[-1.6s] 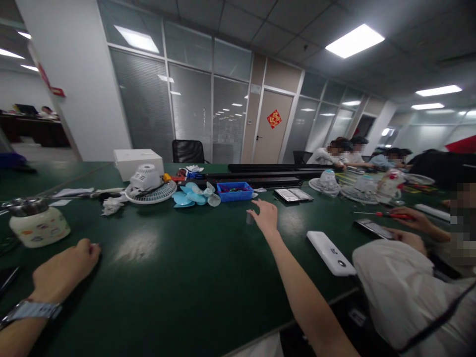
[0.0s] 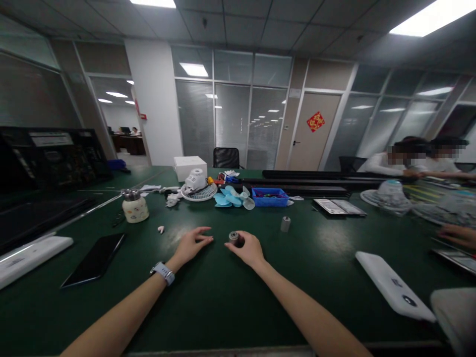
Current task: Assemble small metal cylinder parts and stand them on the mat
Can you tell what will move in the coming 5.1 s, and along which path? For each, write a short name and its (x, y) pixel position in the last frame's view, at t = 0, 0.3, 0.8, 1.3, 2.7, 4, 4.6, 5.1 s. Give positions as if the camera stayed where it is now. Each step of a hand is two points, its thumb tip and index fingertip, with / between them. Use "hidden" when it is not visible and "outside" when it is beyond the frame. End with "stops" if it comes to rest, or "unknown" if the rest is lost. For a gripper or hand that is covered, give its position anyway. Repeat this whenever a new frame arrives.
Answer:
small metal cylinder: (286, 224) (286, 224) (286, 224) (286, 224) (286, 224) (238, 238) (237, 235) (283, 223)
small metal cylinder: (235, 239) (264, 239) (300, 232) stops
left hand: (213, 238)/(211, 228) (216, 242)/(216, 230) (205, 225)/(204, 225) (202, 227)/(202, 228) (205, 229)/(204, 229) (235, 233)/(237, 229) (216, 243)/(216, 240) (214, 233)/(214, 231)
right hand: (226, 245)/(231, 239) (256, 248)/(257, 238) (295, 216)/(298, 208) (208, 243)/(212, 242) (300, 238)/(299, 222) (232, 241)/(236, 225) (231, 241)/(233, 229) (283, 225)/(284, 216)

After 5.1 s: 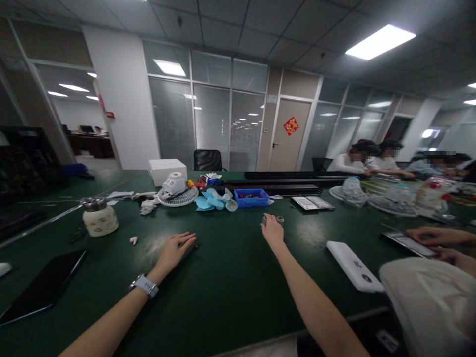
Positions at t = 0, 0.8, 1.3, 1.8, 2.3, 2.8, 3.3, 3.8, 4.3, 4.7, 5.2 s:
small metal cylinder: (280, 220) (280, 220) hidden hidden hidden (281, 226) (219, 243) (214, 243) (244, 239) (286, 228) (285, 230)
left hand: (195, 239)/(196, 236) (187, 233)/(188, 234) (189, 234)/(189, 235) (190, 235)/(190, 236) (191, 237)/(191, 237) (192, 237)/(193, 238) (213, 240)/(214, 233) (204, 236)/(199, 230) (200, 249)/(198, 237) (200, 251)/(199, 237) (181, 228)/(182, 232)
right hand: (264, 224)/(265, 214) (203, 244)/(203, 242) (273, 215)/(272, 214) (271, 213)/(270, 213) (273, 216)/(274, 212) (279, 229)/(279, 222) (213, 248)/(215, 238) (211, 250)/(214, 238) (240, 249)/(242, 237) (283, 232)/(287, 224) (195, 256)/(199, 243)

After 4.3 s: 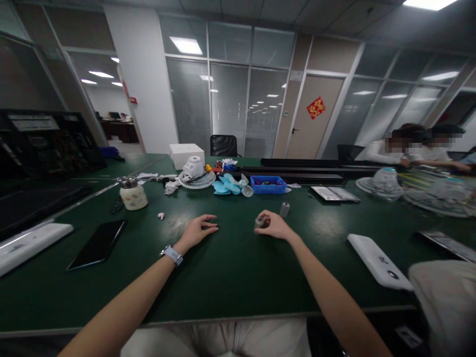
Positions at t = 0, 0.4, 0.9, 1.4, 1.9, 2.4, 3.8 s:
small metal cylinder: (284, 209) (284, 209) (284, 209) (284, 209) (284, 209) (284, 209) (237, 214)
small metal cylinder: (260, 223) (303, 217) stops
tiny dark metal insert: hidden hidden (213, 230) (261, 211) hidden hidden hidden
left hand: (217, 229)/(216, 218) (218, 230)/(216, 218) (201, 209)/(201, 212) (206, 210)/(204, 213) (206, 212)/(205, 214) (208, 213)/(206, 215) (236, 211)/(238, 210)
right hand: (256, 232)/(257, 221) (300, 220)/(304, 213) (213, 234)/(217, 223) (264, 215)/(261, 212) (305, 210)/(302, 208) (304, 211)/(300, 209) (234, 221)/(236, 202)

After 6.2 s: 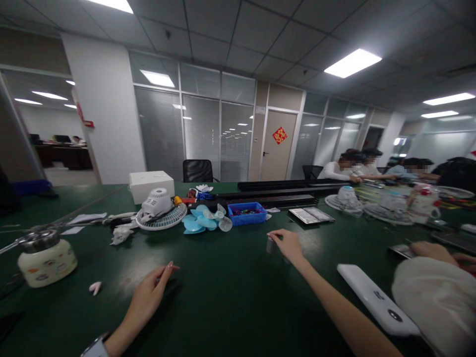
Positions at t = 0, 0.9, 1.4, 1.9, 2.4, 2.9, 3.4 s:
small metal cylinder: (286, 258) (278, 263) (205, 280) (201, 286) (290, 256) stops
tiny dark metal insert: hidden hidden hidden hidden hidden (177, 290) (245, 275)
left hand: (172, 267)/(177, 270) (183, 271)/(184, 268) (203, 277)/(211, 272) (181, 291)/(185, 280) (182, 291)/(186, 280) (159, 265)/(167, 265) (166, 269)/(172, 271)
right hand: (272, 233)/(269, 235) (277, 271)/(273, 258) (195, 299)/(197, 283) (197, 298)/(200, 283) (285, 258)/(291, 258) (186, 302)/(192, 272) (248, 275)/(246, 271)

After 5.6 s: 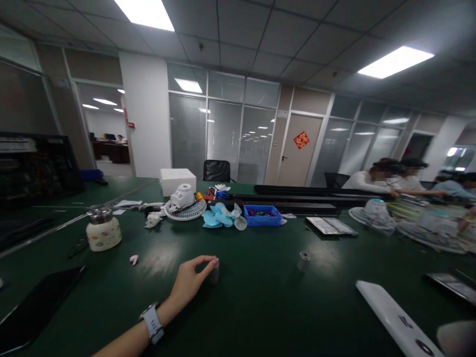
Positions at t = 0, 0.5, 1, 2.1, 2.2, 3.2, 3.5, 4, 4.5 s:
small metal cylinder: (213, 272) (291, 244) stops
small metal cylinder: (303, 261) (303, 261) (303, 261) (303, 261) (303, 261) (303, 261) (303, 261) (270, 262) (229, 267)
left hand: (215, 259)/(218, 257) (195, 268)/(195, 267) (191, 260)/(194, 256) (183, 254)/(187, 251) (182, 255)/(187, 252) (184, 260)/(185, 271) (186, 260)/(186, 271) (211, 265)/(213, 259) (228, 261)/(230, 258)

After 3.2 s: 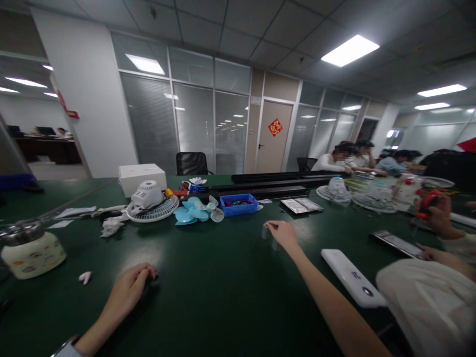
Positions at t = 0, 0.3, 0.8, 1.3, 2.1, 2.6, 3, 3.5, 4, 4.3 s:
small metal cylinder: (276, 244) (276, 244) (245, 253) (202, 267) (225, 261) (277, 240) stops
tiny dark metal insert: hidden hidden hidden hidden hidden (177, 274) (177, 274) (252, 231) hidden hidden
left hand: (149, 269)/(153, 280) (152, 269)/(155, 279) (182, 268)/(186, 260) (200, 261)/(203, 257) (178, 277)/(181, 270) (173, 269)/(177, 263) (161, 260)/(167, 257) (163, 261)/(168, 259) stops
right hand: (269, 224)/(267, 224) (271, 230)/(274, 220) (242, 261)/(243, 249) (196, 274)/(202, 268) (221, 272)/(224, 258) (277, 245)/(280, 232) (174, 286)/(179, 266) (254, 237)/(254, 235) (277, 232)/(277, 233) (276, 230)/(275, 230)

